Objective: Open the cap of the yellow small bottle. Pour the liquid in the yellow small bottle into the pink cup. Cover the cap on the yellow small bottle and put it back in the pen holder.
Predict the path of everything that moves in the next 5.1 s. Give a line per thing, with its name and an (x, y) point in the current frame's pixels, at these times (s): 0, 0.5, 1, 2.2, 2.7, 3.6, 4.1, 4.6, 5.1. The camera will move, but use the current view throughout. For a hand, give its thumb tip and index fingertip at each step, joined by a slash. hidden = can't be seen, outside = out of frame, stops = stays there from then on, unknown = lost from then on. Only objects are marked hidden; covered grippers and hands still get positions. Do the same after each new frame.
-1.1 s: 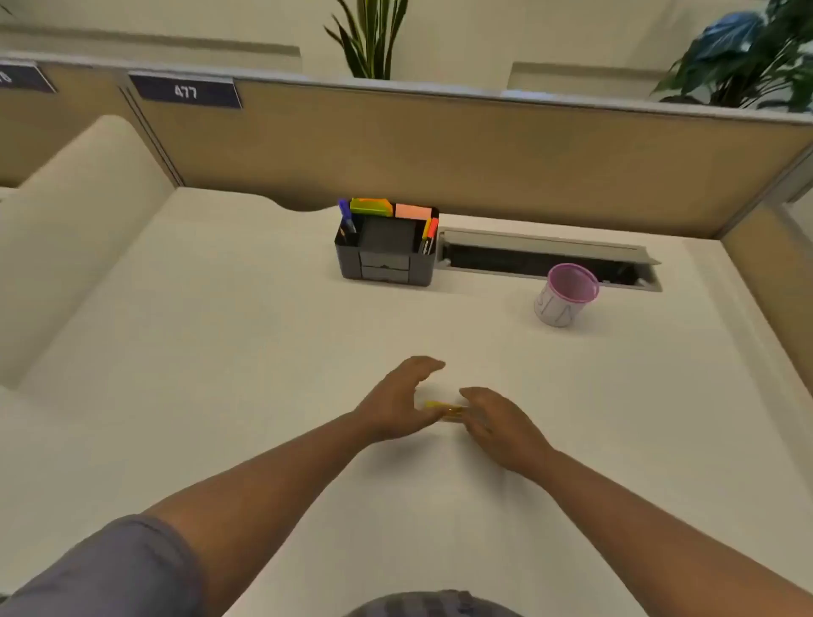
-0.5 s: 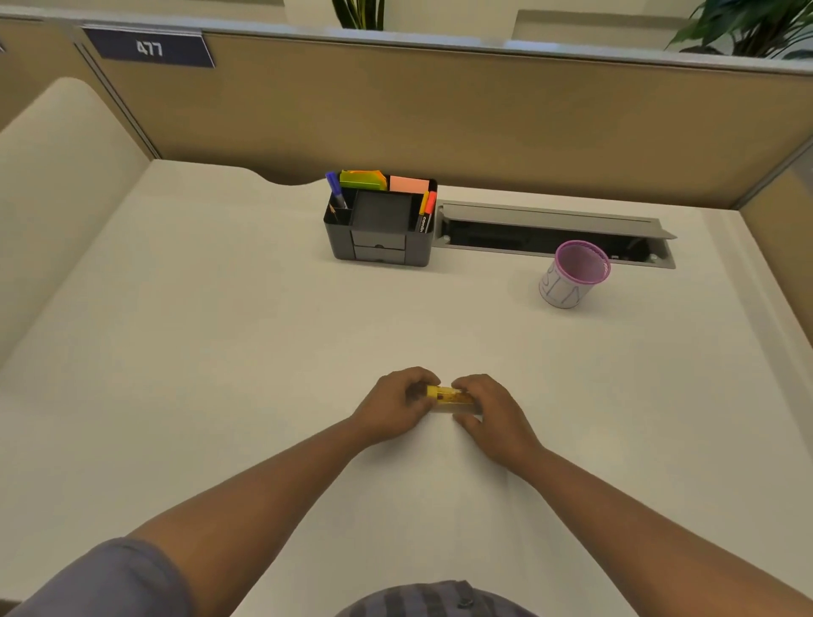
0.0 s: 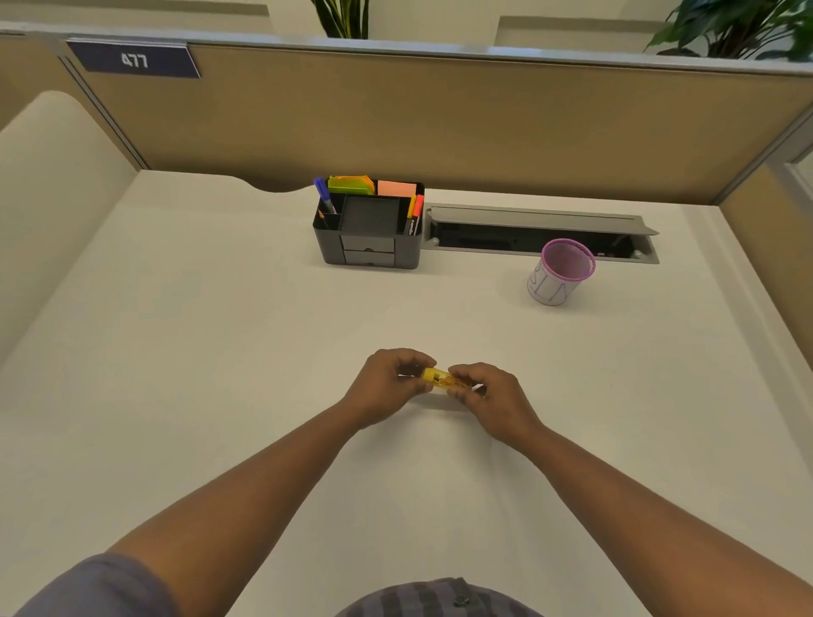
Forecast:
small translucent yellow bottle: (451, 380) (451, 379) (454, 371) (592, 265) (590, 262) (586, 254) (597, 253) (535, 285) (474, 337)
small yellow bottle cap: (429, 374) (432, 374) (430, 355) (475, 320) (474, 319) (474, 318) (476, 320) (471, 294) (444, 330)
left hand: (427, 388)/(433, 368) (429, 386)/(433, 366) (431, 365)/(430, 353) (479, 325)/(471, 320) (477, 327)/(470, 321) (476, 326)/(469, 321) (479, 327)/(472, 321) (466, 300)/(468, 290) (441, 339)/(447, 320)
right hand: (453, 390)/(450, 370) (456, 388)/(451, 372) (458, 386)/(456, 373) (592, 270)/(594, 260) (589, 262)/(593, 256) (587, 249)/(596, 241) (598, 255)/(612, 239) (550, 293)/(559, 283) (495, 347)/(502, 332)

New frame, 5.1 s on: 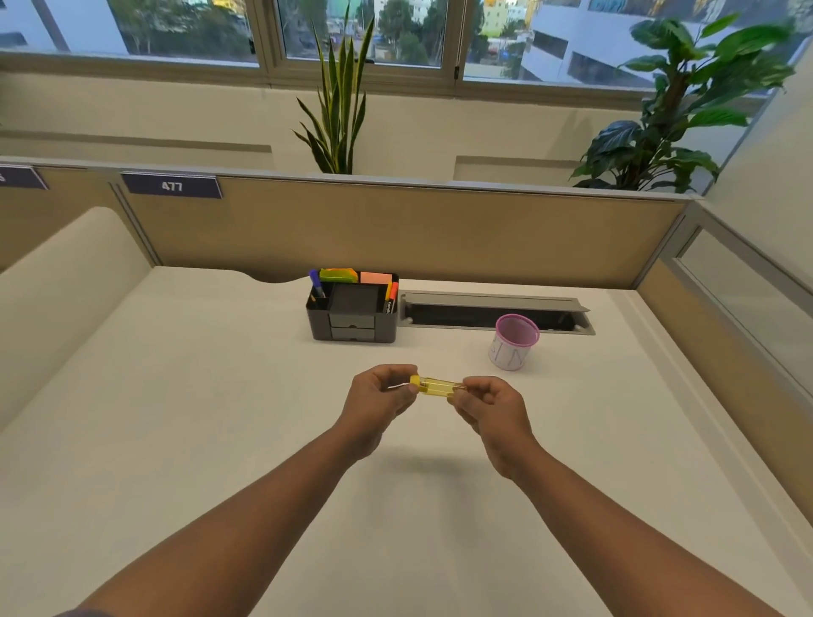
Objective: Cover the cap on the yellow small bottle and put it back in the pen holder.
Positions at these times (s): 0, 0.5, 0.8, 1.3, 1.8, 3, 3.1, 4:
small translucent yellow bottle: (440, 387) (433, 396) (432, 397) (432, 395) (425, 390) (395, 333) (384, 319) (355, 300)
small yellow bottle cap: (415, 382) (409, 391) (409, 391) (409, 391) (404, 387) (379, 327) (368, 314) (339, 298)
left hand: (413, 389)/(417, 374) (408, 398)/(410, 383) (408, 400)/(413, 384) (407, 399)/(412, 383) (403, 391)/(407, 380) (373, 391)/(372, 381) (370, 386)/(371, 384) (365, 371)/(366, 371)
right hand: (457, 395)/(462, 383) (451, 402)/(451, 392) (456, 395)/(450, 397) (454, 386)/(447, 392) (442, 399)/(442, 386) (408, 341)/(407, 338) (398, 326)/(396, 325) (367, 305)/(365, 293)

